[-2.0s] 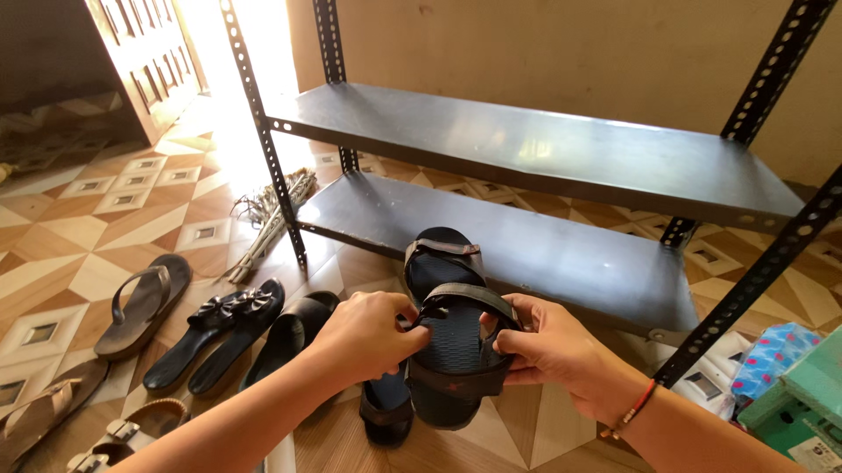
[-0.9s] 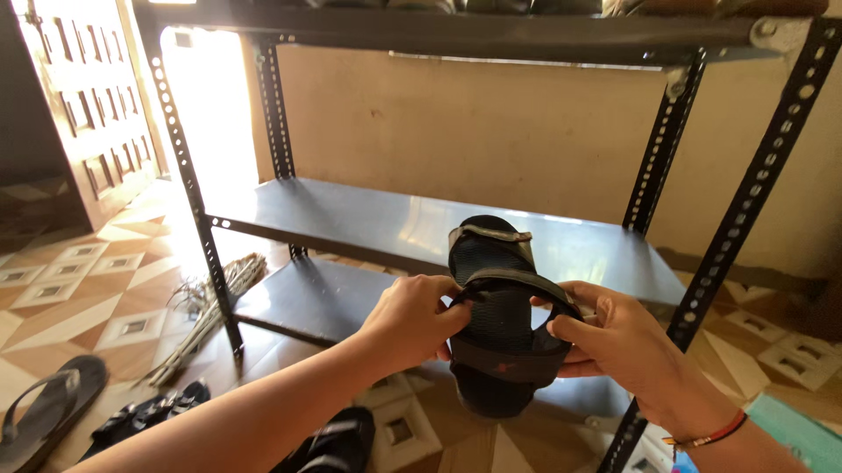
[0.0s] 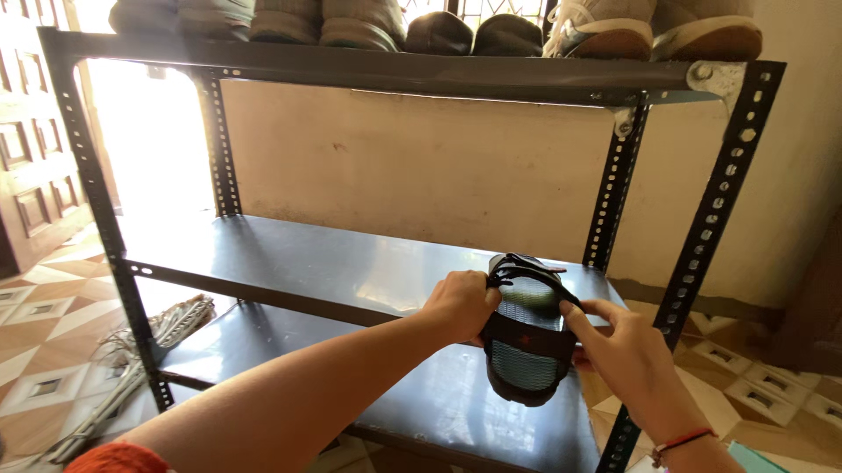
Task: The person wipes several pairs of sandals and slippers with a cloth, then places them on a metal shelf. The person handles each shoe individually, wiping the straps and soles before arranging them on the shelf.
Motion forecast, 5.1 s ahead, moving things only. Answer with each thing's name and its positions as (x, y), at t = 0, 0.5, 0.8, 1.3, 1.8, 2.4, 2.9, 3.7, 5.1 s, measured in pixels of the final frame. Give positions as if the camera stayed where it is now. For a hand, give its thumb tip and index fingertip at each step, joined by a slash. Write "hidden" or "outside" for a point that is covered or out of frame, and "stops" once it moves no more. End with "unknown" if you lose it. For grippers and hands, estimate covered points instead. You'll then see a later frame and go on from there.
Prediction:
black strapped sandal: (526, 328) (549, 313) (568, 302) (581, 291) (588, 287) (592, 283) (592, 284) (600, 283) (600, 283)
left hand: (496, 290)/(484, 306) (520, 277)/(511, 293) (536, 265)/(527, 283) (578, 281)/(563, 292) (581, 318)/(560, 290) (585, 317)/(558, 288) (573, 329)/(527, 273) (425, 366)/(418, 347) outside
right hand: (563, 302)/(573, 315) (580, 308)/(600, 301) (569, 337)/(611, 296) (581, 332)/(585, 319) (584, 324)/(587, 322) (590, 320)/(592, 315) (588, 339)/(596, 307) (478, 367)/(484, 331) outside

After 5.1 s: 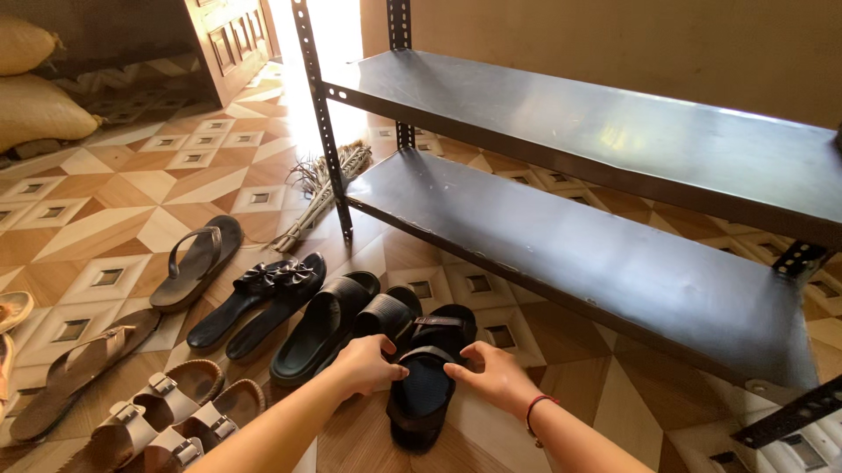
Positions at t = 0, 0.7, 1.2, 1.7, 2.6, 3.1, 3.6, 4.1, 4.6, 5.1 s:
black strapped sandal: (429, 374) (424, 374) (429, 373) (427, 356) (459, 285) (534, 213) (671, 168) (750, 166) (767, 162) (801, 146)
left hand: (403, 374)/(389, 351) (401, 379)/(400, 360) (401, 378)/(404, 359) (394, 363)/(401, 343) (415, 283)/(418, 267) (478, 207)/(476, 197) (621, 141)/(609, 142) (710, 129)/(698, 133) (730, 113)/(712, 129) (765, 95)/(706, 128)
right hand: (446, 369)/(464, 353) (437, 386)/(447, 371) (444, 383)/(447, 366) (448, 376)/(452, 346) (497, 298)/(487, 265) (586, 229)/(559, 193) (744, 143)/(697, 142) (830, 133)/(788, 144) outside/(823, 132) (785, 207)/outside

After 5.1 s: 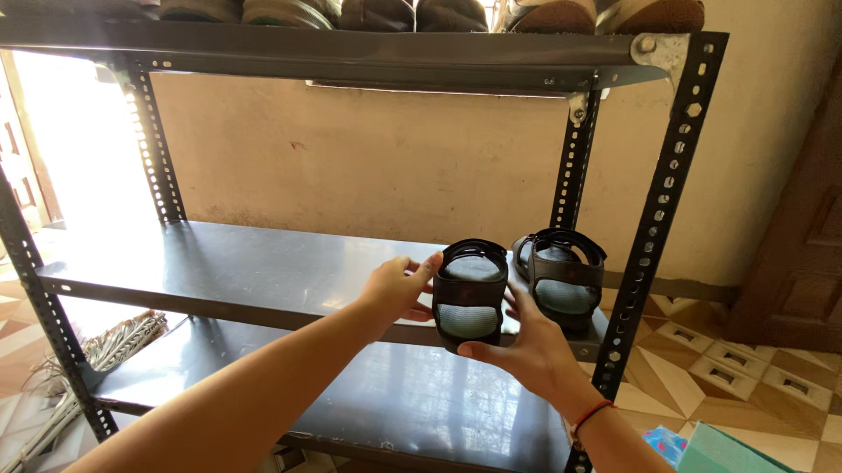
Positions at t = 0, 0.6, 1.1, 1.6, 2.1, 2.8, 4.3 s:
black strapped sandal: (470, 294) (478, 286) (485, 275) (498, 272) (503, 268) (505, 275) (505, 275)
left hand: (441, 258)/(427, 276) (468, 331)/(442, 277) (477, 315)/(455, 269) (490, 309)/(467, 266) (499, 309)/(472, 264) (487, 303)/(456, 267) (281, 414)/(288, 380)
right hand: (462, 350)/(501, 275) (483, 346)/(538, 301) (507, 331)/(541, 301) (508, 330)/(537, 302) (509, 330)/(541, 299) (512, 334)/(549, 300) (380, 424)/(403, 370)

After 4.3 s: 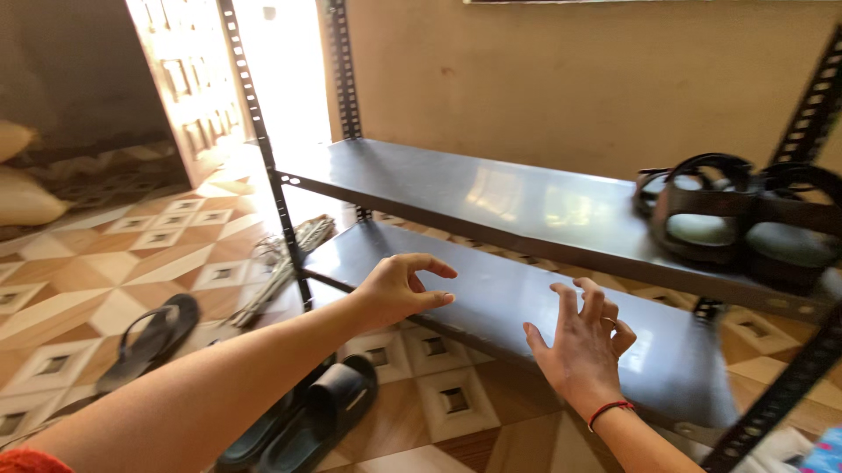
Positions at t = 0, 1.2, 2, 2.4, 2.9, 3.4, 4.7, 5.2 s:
white double-buckle slide sandal: hidden outside outside outside outside outside (262, 396) (332, 331)
left hand: (450, 300)/(452, 276) (183, 424)/(203, 398) outside outside outside outside (235, 360)/(254, 340) (304, 291)/(318, 274)
right hand: (526, 332)/(554, 289) (303, 433)/(313, 388) outside/(197, 464) outside/(196, 466) outside/(203, 467) outside/(199, 468) (314, 345)/(324, 327) (376, 285)/(387, 262)

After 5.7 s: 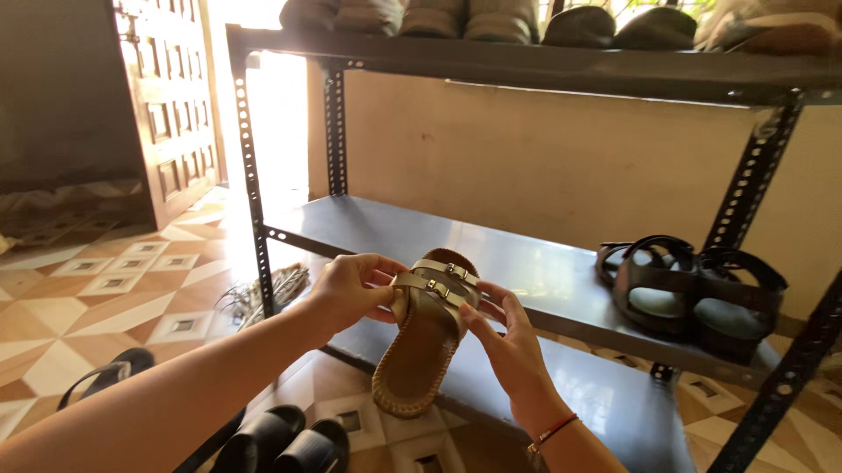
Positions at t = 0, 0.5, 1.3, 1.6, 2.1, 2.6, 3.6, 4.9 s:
white double-buckle slide sandal: (426, 331) (516, 304) (555, 296) (559, 292) (562, 278) (563, 268) stops
left hand: (401, 290)/(407, 275) (488, 268)/(488, 259) (533, 268)/(527, 257) (560, 285)/(530, 263) (564, 308)/(556, 297) (561, 295)/(564, 291) (528, 296)/(521, 269) (290, 348)/(296, 324)
right hand: (463, 308)/(476, 286) (527, 328)/(548, 296) (547, 332)/(569, 302) (549, 331)/(570, 308) (556, 308)/(597, 291) (554, 313)/(596, 291) (557, 320)/(601, 294) (347, 380)/(369, 331)

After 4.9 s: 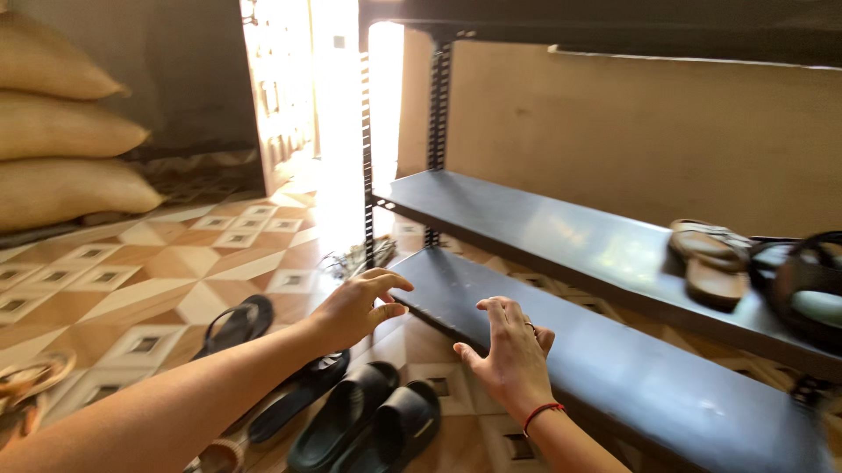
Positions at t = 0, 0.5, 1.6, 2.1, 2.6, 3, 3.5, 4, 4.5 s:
white double-buckle slide sandal: (214, 460) (214, 460) outside outside (149, 472) (181, 455) (237, 436) (301, 412) (395, 364)
left hand: (406, 312)/(411, 289) (274, 365)/(287, 347) outside/(154, 455) (142, 472)/(153, 460) (148, 459)/(160, 450) (184, 437)/(192, 431) (245, 411)/(252, 404) (302, 385)/(308, 376) (379, 334)/(381, 325)
right hand: (458, 350)/(481, 305) (357, 395)/(372, 344) outside/(217, 445) outside/(215, 446) outside/(224, 437) (262, 453)/(262, 410) (328, 418)/(325, 379) (390, 380)/(387, 346) (477, 332)/(474, 300)

